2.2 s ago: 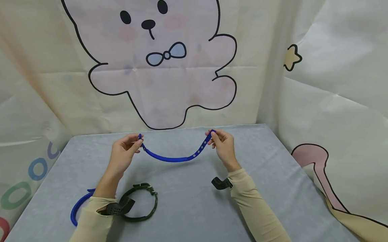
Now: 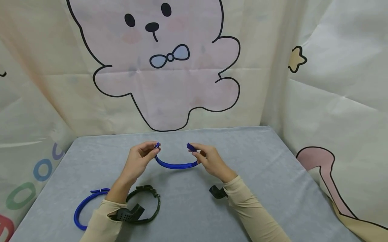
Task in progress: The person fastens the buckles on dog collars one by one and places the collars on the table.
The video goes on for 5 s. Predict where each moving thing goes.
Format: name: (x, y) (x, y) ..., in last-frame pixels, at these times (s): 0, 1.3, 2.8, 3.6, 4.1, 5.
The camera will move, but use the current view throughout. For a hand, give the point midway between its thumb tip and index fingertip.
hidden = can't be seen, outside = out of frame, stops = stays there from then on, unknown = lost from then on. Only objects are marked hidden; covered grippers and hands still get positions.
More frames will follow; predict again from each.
blue dog collar: (178, 166) (173, 174) (174, 174) (176, 173) (175, 173) (174, 177)
left hand: (161, 148) (169, 153) (178, 161) (181, 165) (180, 163) (182, 168)
right hand: (192, 150) (186, 157) (182, 162) (179, 164) (180, 161) (181, 159)

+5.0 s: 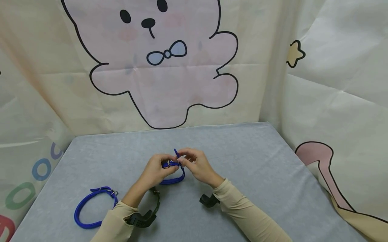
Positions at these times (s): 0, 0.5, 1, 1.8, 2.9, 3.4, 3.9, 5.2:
left hand: (180, 166) (177, 160) (174, 160) (175, 162) (176, 159) (178, 159) (178, 160) (171, 151)

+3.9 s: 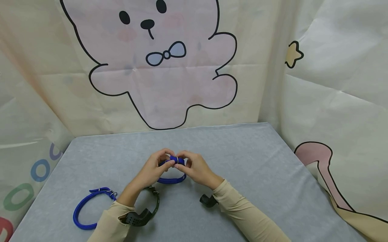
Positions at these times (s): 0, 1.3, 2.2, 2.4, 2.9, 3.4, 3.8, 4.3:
left hand: (178, 160) (170, 151) (162, 145) (161, 144) (171, 153) (175, 155) (174, 156) (170, 154)

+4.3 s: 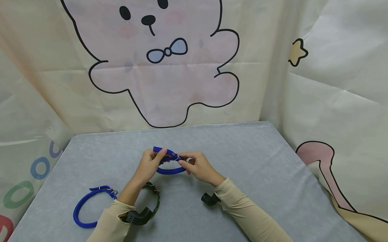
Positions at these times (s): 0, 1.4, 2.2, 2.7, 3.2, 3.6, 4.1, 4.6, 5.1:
left hand: (171, 153) (176, 157) (177, 161) stops

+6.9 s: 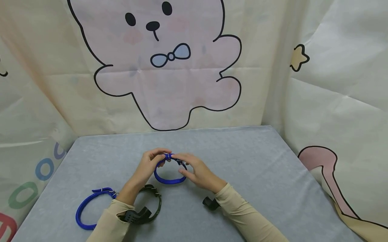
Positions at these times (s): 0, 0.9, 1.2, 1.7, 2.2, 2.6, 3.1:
blue dog collar: (170, 169) (176, 165) (178, 163) (180, 163) (179, 166) (180, 173) (184, 183)
left hand: (170, 154) (168, 156) (168, 154) (169, 155) (169, 159) (170, 165) (174, 175)
right hand: (177, 164) (190, 152) (190, 151) (191, 151) (192, 155) (192, 164) (196, 177)

